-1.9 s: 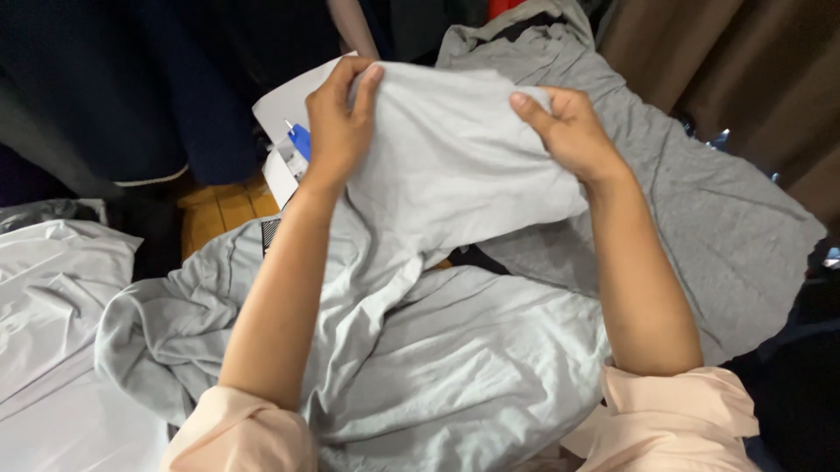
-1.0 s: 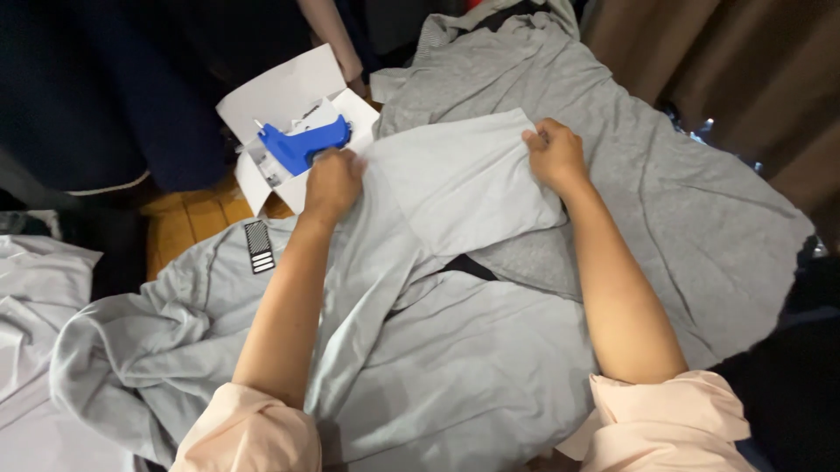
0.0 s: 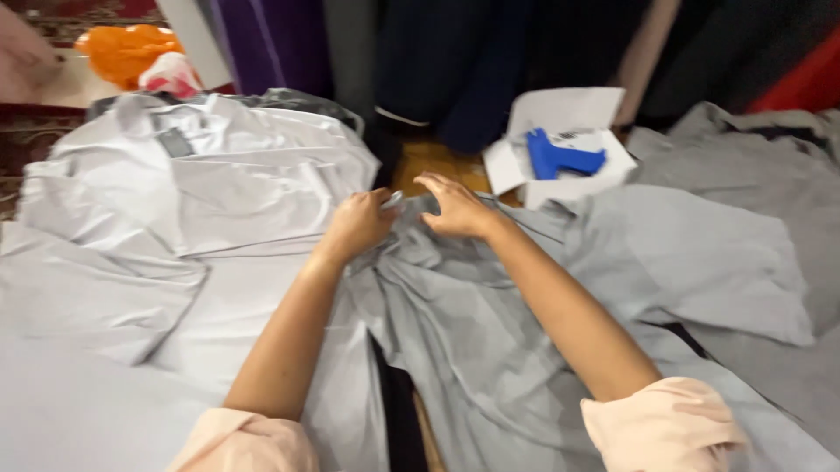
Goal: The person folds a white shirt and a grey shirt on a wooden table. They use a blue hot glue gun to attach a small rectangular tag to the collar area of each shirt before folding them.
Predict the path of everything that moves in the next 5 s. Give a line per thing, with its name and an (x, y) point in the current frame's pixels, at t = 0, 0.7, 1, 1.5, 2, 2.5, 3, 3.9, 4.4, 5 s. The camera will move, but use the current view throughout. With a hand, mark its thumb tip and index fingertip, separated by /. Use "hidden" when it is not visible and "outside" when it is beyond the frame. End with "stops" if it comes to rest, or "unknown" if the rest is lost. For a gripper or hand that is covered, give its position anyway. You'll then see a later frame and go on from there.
light grey long-sleeved shirt with tag: (525, 315) (540, 292) (569, 295) (527, 313) (501, 325) (515, 339) (518, 325) (519, 334) (528, 344) (521, 333)
left hand: (397, 212)/(391, 201) (368, 181)/(365, 183) (384, 223)/(384, 216) (151, 229)/(133, 224) (238, 202)/(245, 188) (397, 201)/(387, 186) (387, 186)/(381, 178) (414, 306)/(376, 299) (387, 312)/(355, 305) (537, 279)/(545, 253)
right hand: (422, 216)/(414, 179) (490, 152)/(489, 147) (374, 226)/(364, 193) (431, 183)/(424, 172) (452, 182)/(449, 168) (609, 214)/(623, 188) (637, 197)/(648, 192) (618, 338)/(623, 325) (726, 434)/(743, 460) (753, 244)/(792, 249)

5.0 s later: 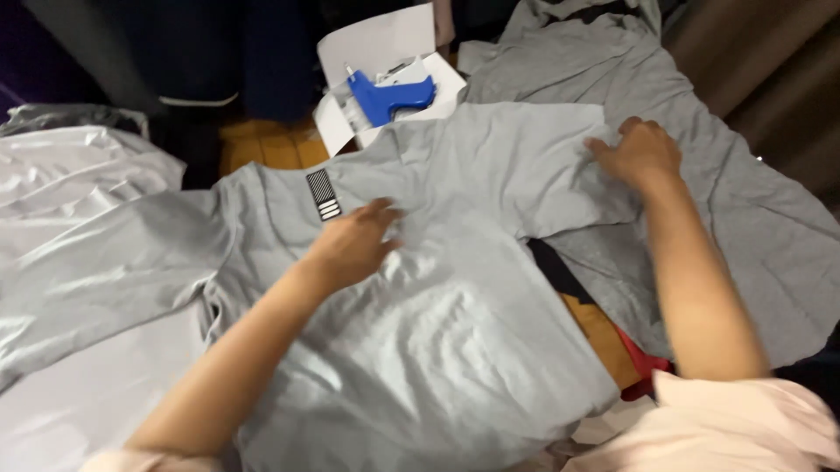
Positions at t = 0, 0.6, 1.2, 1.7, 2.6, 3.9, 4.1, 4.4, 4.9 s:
light grey long-sleeved shirt with tag: (413, 295) (424, 291) (417, 290) (430, 281) (395, 311) (298, 327) (350, 312) (413, 298) (401, 299)
left hand: (397, 243)/(400, 214) (450, 143)/(441, 131) (451, 251)/(442, 231) (435, 107)/(440, 75) (47, 244)/(30, 232) (100, 205)/(114, 205) (188, 213)/(166, 173) (311, 285)/(305, 229) (295, 286)/(296, 239)
right hand: (588, 143)/(624, 135) (573, 154)/(601, 157) (590, 149)/(595, 156) (594, 153)/(597, 159) (354, 242)/(356, 226) (127, 253)/(101, 192) (299, 135)/(298, 114) (472, 150)/(487, 166) (364, 200)/(379, 187)

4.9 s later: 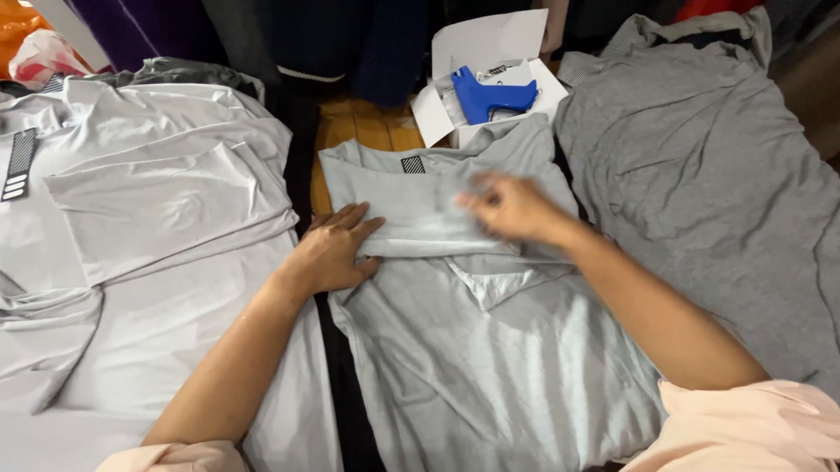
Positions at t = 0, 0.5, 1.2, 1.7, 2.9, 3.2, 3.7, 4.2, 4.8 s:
light grey long-sleeved shirt with tag: (479, 295) (484, 303) (486, 314) (492, 320) (450, 234) (451, 252) (449, 256) (452, 251) (240, 298)
left hand: (376, 265)/(381, 221) (368, 266)/(335, 225) (392, 406)/(357, 416) (351, 413)/(343, 442) (374, 203)/(325, 212) (348, 232)/(317, 226) (376, 222)/(342, 217) (367, 211)/(348, 193) (46, 289)/(13, 265)
right hand: (464, 192)/(473, 182) (571, 262)/(584, 234) (642, 351)/(638, 348) (716, 332)/(697, 325) (532, 186)/(556, 142) (533, 206)/(540, 167) (521, 203)/(535, 189) (516, 204)/(521, 183) (335, 199)/(337, 166)

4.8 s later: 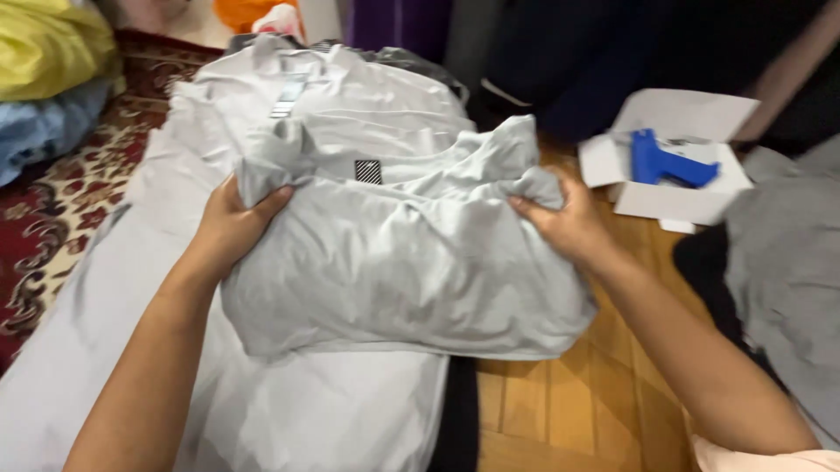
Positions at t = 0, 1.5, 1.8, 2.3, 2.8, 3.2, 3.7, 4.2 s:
light grey long-sleeved shirt with tag: (407, 256) (301, 117) (314, 115) (327, 153) (259, 245) (249, 287) (264, 269) (273, 233)
left hand: (289, 192)/(273, 167) (320, 119)/(314, 106) (250, 116)/(257, 107) (220, 151)/(222, 146) outside/(23, 322) outside (262, 179)/(250, 157) (236, 95)/(213, 84)
right hand: (512, 205)/(526, 178) (365, 181)/(352, 167) (380, 127)/(368, 112) (325, 242)/(325, 227) (308, 415)/(292, 415) outside (324, 273)/(312, 262) (329, 130)/(334, 117)

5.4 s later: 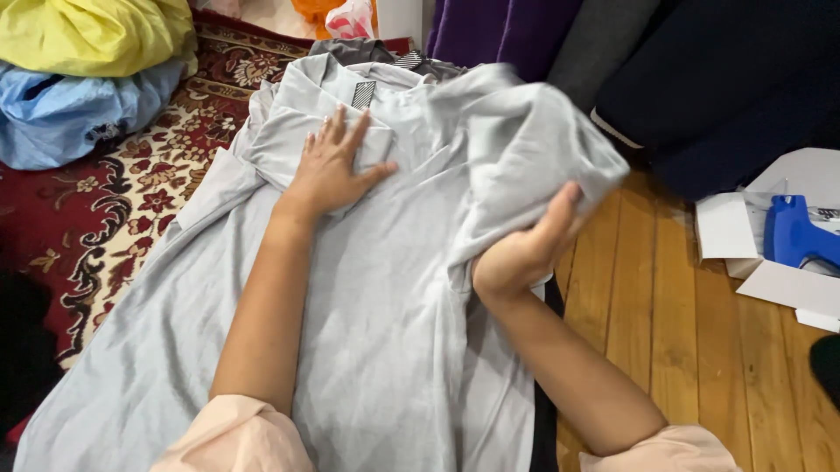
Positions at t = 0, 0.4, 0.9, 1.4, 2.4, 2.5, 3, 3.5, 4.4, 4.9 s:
light grey long-sleeved shirt with tag: (348, 269) (347, 279) (340, 285) (334, 283) (342, 278) stops
left hand: (395, 171)/(370, 114) (420, 119)/(452, 152) (345, 136)/(325, 121) (338, 128)/(336, 118) (398, 148)/(381, 111) (398, 148)/(383, 110) (397, 153)/(387, 115) (373, 193)/(364, 152) (710, 351)/(701, 299) outside
right hand: (580, 166)/(597, 155) (407, 201)/(419, 178) (413, 218)/(417, 211) (361, 290)/(362, 283) (512, 138)/(522, 127) (517, 135)/(533, 111) (440, 161)/(464, 133) (456, 239)/(496, 185) outside outside

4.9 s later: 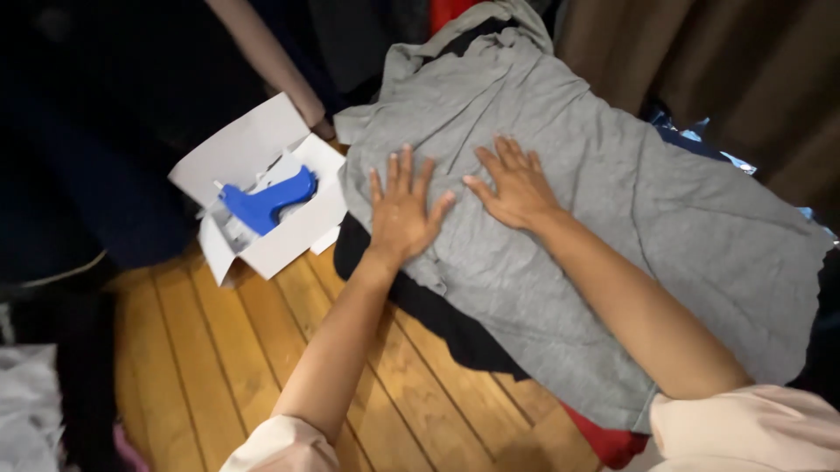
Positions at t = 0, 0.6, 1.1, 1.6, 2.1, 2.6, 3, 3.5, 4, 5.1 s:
heather grey shirt: (597, 229) (592, 217) (617, 222) (625, 241) (626, 243) (570, 258) (413, 434) outside (281, 444) (284, 444)
left hand: (452, 196)/(432, 160) (386, 136)/(374, 133) (405, 149)/(392, 145) (463, 258)/(455, 256) (396, 286)/(383, 275) (359, 342)/(350, 327) (111, 462)/(124, 437) outside (212, 397)/(191, 348) (184, 350)/(195, 337)
right hand: (468, 181)/(477, 152) (455, 123)/(455, 123) (432, 167)/(438, 167) (485, 143)/(468, 127) (483, 134)/(470, 120) (474, 148)/(469, 132) (392, 268)/(401, 252) (266, 266)/(260, 258) (283, 386)/(274, 338) (253, 326)/(254, 312)

